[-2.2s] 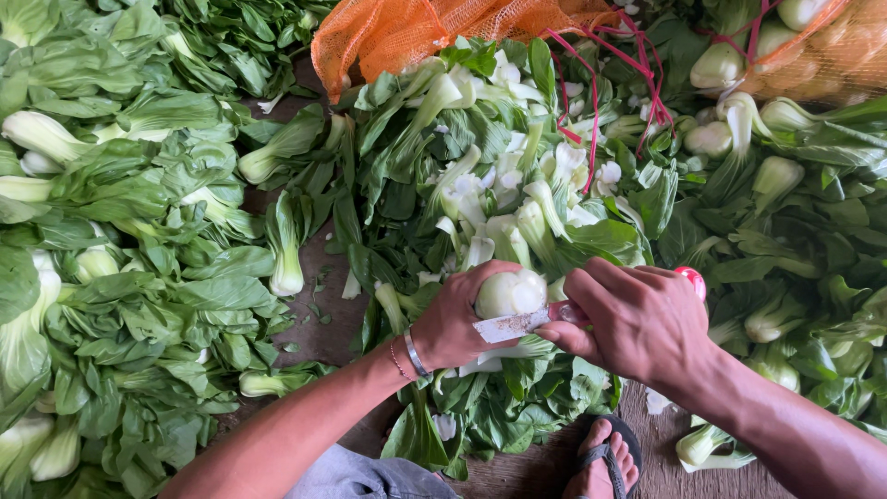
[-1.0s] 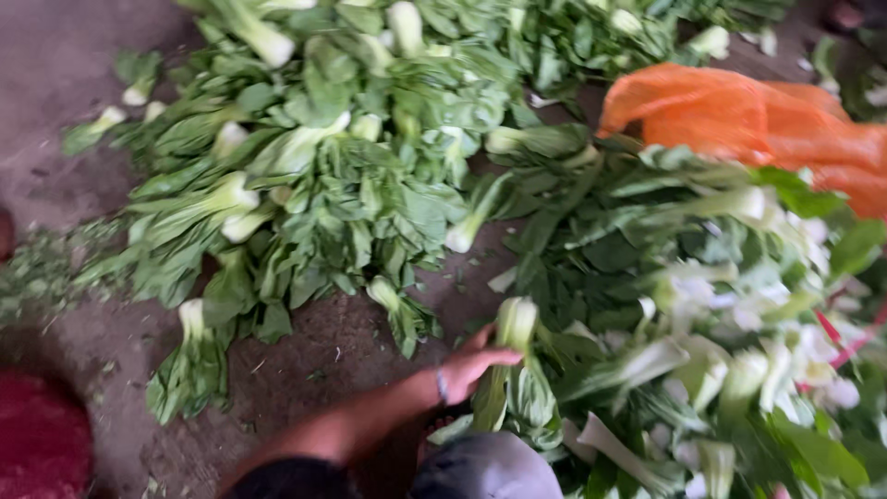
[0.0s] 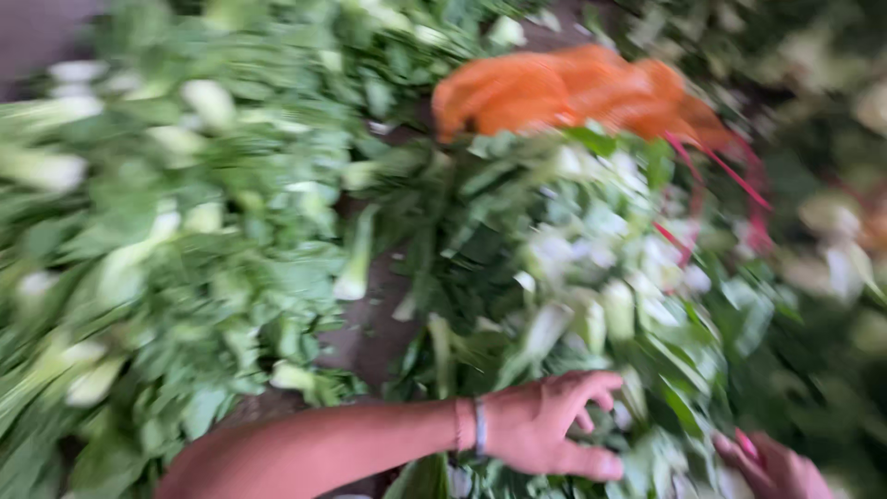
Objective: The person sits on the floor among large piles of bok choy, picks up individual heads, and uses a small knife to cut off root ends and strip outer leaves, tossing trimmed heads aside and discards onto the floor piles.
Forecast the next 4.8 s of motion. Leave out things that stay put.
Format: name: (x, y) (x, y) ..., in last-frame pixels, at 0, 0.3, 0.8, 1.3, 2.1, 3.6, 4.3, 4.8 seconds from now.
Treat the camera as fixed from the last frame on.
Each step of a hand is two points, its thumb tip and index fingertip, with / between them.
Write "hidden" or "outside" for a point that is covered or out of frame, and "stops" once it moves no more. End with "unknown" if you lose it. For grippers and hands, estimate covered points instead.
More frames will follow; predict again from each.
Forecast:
small knife with pink handle: (746, 444) outside outside outside (716, 398) (644, 401) (677, 363) (665, 401)
small pale green bok choy head: hidden outside outside outside (646, 432) (614, 378) (598, 400) (607, 401)
left hand: (608, 475)/(612, 379) outside unknown
right hand: (717, 437)/(731, 444) outside outside (791, 494)/(853, 472) (679, 423)/(658, 417) (630, 409)/(671, 413) (678, 369)/(708, 390) (625, 424)/(634, 383)

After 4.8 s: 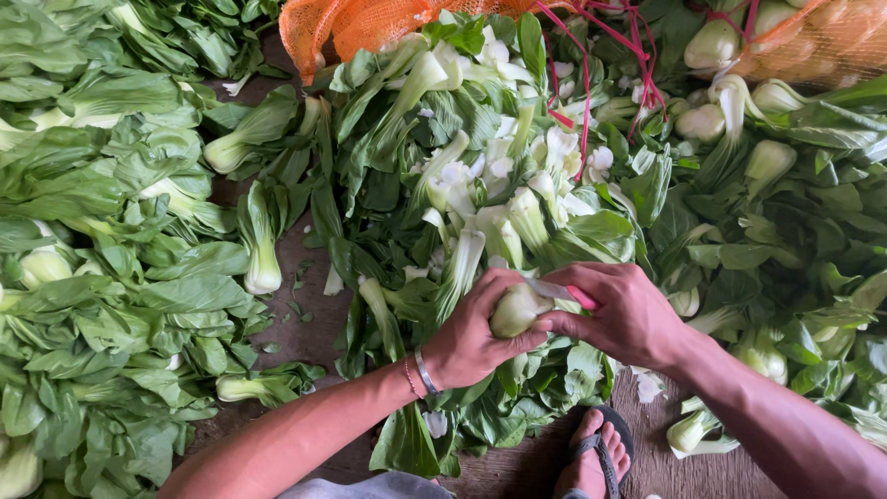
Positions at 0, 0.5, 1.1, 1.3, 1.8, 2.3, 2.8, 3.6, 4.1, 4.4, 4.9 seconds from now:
small knife with pink handle: (571, 294) (553, 301) (575, 289) (601, 271) (675, 271) (793, 387) (767, 368) (797, 362) (625, 303) (537, 272) (569, 265)
small pale green bok choy head: (518, 313) (506, 311) (469, 269) (454, 252) hidden hidden hidden hidden hidden hidden hidden
large leafy bok choy head: hidden hidden hidden hidden hidden (795, 360) (790, 354) (664, 296) (508, 316) (498, 316) (506, 336)
left hand: (547, 340)/(525, 289) (525, 328)/(504, 313) (501, 341)/(492, 337) (434, 212)/(445, 218) (432, 234)/(449, 244) (437, 306)/(462, 320) (466, 313)/(480, 327) (588, 338)/(640, 349) (535, 321)/(538, 297) (535, 346)/(522, 299) (527, 366)/(519, 300)
right hand: (538, 330)/(541, 286) (541, 322)/(554, 307) (552, 309)/(554, 289) (571, 287)/(567, 275) (657, 279)/(650, 272) (773, 381)/(790, 376) (721, 361)/(811, 354) (730, 394)/(800, 302) (577, 262)/(579, 245) (508, 310)/(536, 232) (538, 291)/(536, 260)

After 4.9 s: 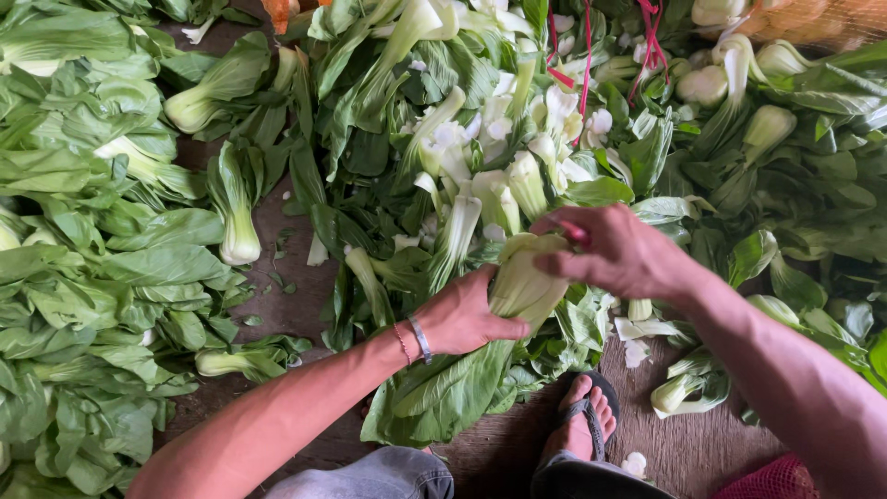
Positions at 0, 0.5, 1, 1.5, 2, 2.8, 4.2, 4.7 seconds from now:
small knife with pink handle: (575, 233) (615, 209) (614, 210) (595, 244) (570, 256) (549, 278) (574, 226) (545, 268)
large leafy bok choy head: (507, 305) (512, 304) (503, 318) (497, 267) (503, 278) (470, 274) (502, 307) (488, 304)
left hand: (529, 335)/(519, 268) (512, 344)/(531, 270) (480, 322)/(532, 320) (500, 285)/(508, 251) (517, 313)/(515, 257) (465, 298)/(496, 260) (512, 365)/(514, 274) (519, 309)/(511, 298)
right hand: (543, 260)/(539, 227) (612, 206)/(575, 211) (599, 210)/(574, 205) (550, 254)/(564, 200) (527, 299)/(531, 239) (553, 294)/(554, 267) (577, 235)/(593, 246) (559, 273)/(562, 271)

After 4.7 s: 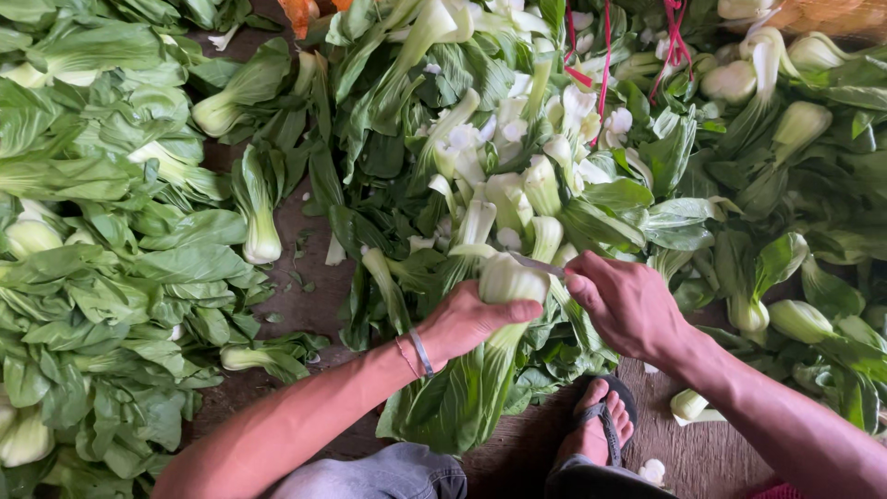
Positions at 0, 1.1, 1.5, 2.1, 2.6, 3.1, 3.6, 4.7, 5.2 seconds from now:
small knife with pink handle: (560, 272) (574, 330) (566, 337) (572, 303) (556, 322) (551, 317) (551, 314) (660, 274) (708, 287)
large leafy bok choy head: (502, 308) (529, 314) (522, 315) (518, 295) (516, 282) (514, 289) (513, 294) (357, 339) outside
left hand: (532, 313)/(525, 301) (520, 379)/(549, 304) (514, 377)/(526, 304) (531, 359)/(507, 253) (535, 327)/(485, 245) (535, 326)/(487, 252) (531, 331)/(483, 263) (335, 294)/(356, 285) outside
right hand: (574, 277)/(577, 274) (567, 348)/(584, 315) (561, 345)/(589, 322) (589, 308)/(587, 296) (558, 344)/(578, 315) (554, 340)/(579, 314) (566, 320)/(581, 307) (645, 287)/(653, 271) (593, 241)/(605, 241)

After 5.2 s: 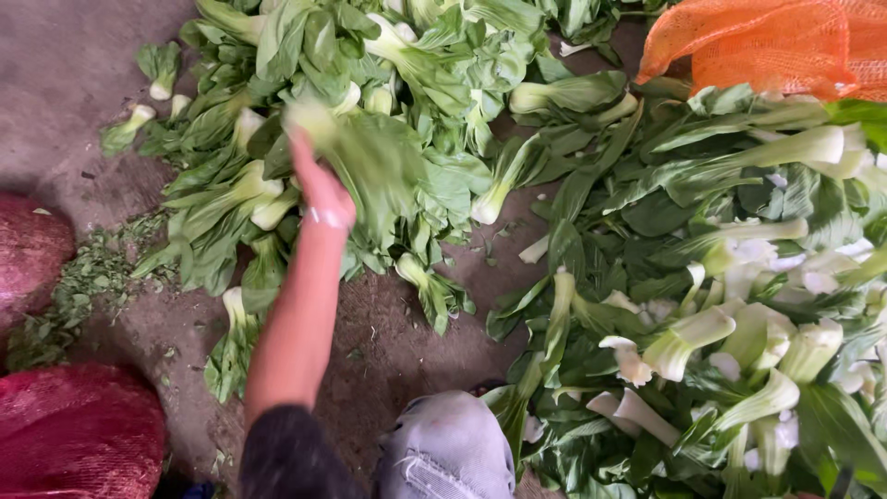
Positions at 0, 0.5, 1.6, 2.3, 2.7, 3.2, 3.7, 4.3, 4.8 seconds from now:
large leafy bok choy head: (349, 152) hidden hidden hidden hidden hidden (434, 47) stops
slender bok choy head with white base: hidden hidden outside (794, 469) (788, 469) (762, 472) (677, 453) hidden hidden
left hand: (301, 138)/(335, 135) (597, 305)/(598, 257) outside outside/(819, 449) outside/(811, 451) outside/(795, 448) (708, 459)/(702, 444) (713, 158)/(712, 126) outside/(623, 477)
right hand: (793, 448)/(806, 459) outside outside outside outside outside outside outside outside

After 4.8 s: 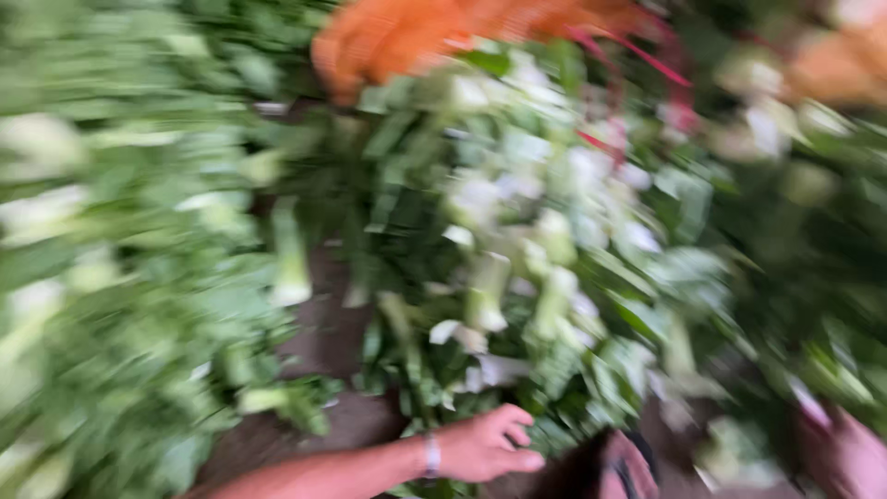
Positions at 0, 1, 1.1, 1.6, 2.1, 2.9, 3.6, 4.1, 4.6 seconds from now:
small knife with pink handle: (812, 410) (719, 465) (692, 435) outside (853, 379) (639, 294) (596, 310) (615, 295) (613, 299)
tiny bok choy piece: hidden hidden (658, 440) (515, 352) (515, 352) hidden hidden hidden hidden
bok choy head with long dark leaves: (856, 394) (856, 394) (856, 394) (876, 415) (737, 356) (562, 304) (533, 330) (494, 337) (486, 301)
left hand: (534, 461)/(528, 420) (512, 482)/(514, 450) (510, 487)/(514, 454) (509, 494)/(512, 466) (574, 420)/(579, 411) (582, 349)/(536, 270) (552, 360)/(549, 302) (501, 306)/(551, 302) (479, 269)/(520, 278)
right hand: (783, 414)/(810, 422) (693, 474)/(710, 450) (660, 453)/(679, 419) (852, 428)/outside (790, 396)/(787, 389) (592, 338)/(607, 262) (561, 327)/(566, 297) (597, 313)/(571, 305) (574, 315)/(582, 277)

